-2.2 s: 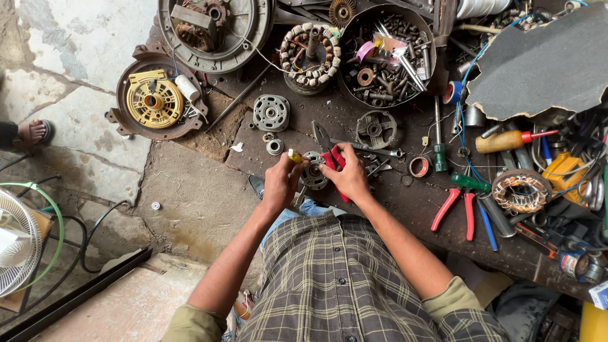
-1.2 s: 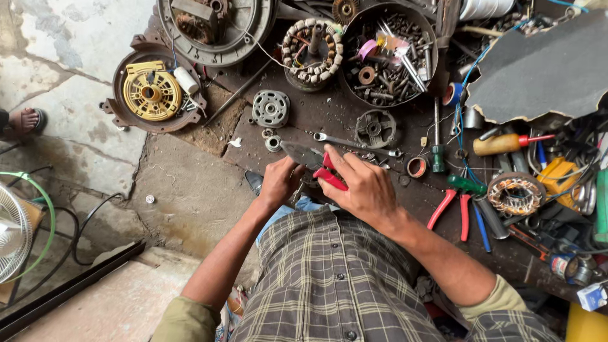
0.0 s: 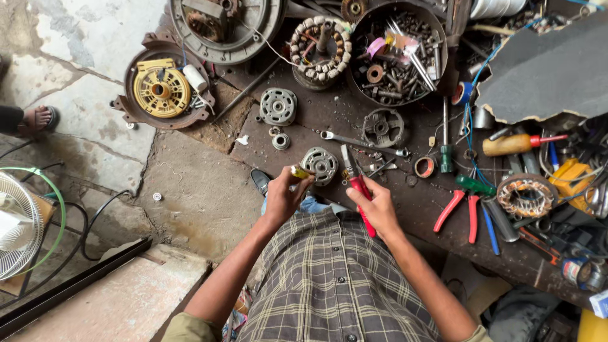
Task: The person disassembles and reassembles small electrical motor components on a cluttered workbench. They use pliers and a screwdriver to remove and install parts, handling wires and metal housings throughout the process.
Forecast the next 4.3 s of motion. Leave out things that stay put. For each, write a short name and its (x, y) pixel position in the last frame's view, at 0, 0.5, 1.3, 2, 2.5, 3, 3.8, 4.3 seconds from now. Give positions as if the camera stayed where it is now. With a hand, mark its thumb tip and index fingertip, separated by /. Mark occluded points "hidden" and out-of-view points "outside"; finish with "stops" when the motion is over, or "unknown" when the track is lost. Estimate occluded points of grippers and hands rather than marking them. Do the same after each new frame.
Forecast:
red-handled combination pliers: (357, 184) (356, 184) (346, 170) (361, 177) (353, 176) (381, 169) (431, 185) (431, 185)
small yellow screwdriver: (300, 173) (310, 166) (309, 171) (318, 156) (324, 162) (329, 168) (337, 119) (337, 119)
left hand: (311, 179)/(304, 171) (314, 174)/(314, 167) (312, 180)/(313, 166) (325, 168)/(320, 158) (331, 174)/(329, 167) (334, 176)/(328, 164) (301, 146)/(301, 142) (270, 176)/(272, 168)
right hand: (348, 191)/(350, 182) (348, 193)/(353, 179) (342, 187)/(353, 155) (352, 189)/(366, 166) (347, 189)/(361, 153) (372, 183)/(388, 156) (319, 174)/(325, 157) (321, 170)/(321, 162)

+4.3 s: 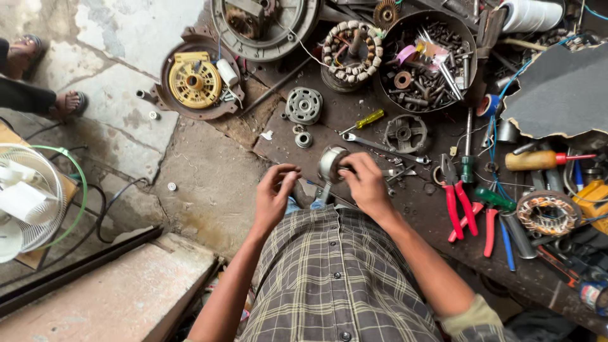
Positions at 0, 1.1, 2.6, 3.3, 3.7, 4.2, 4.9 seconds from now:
metal motor housing with shaft: (333, 165) (286, 173) (304, 181) (302, 174) (307, 174) (304, 175) (290, 187)
left hand: (293, 174)/(295, 166) (284, 171)/(298, 160) (302, 176)/(312, 167) (298, 169)/(311, 161) (306, 169)/(315, 162) (304, 169)/(312, 162) (289, 180)/(298, 175)
right hand: (343, 171)/(343, 163) (312, 174)/(308, 167) (321, 177)/(307, 181) (325, 183)/(318, 169) (328, 177)/(316, 180) (328, 178)/(315, 181) (307, 189)/(297, 190)

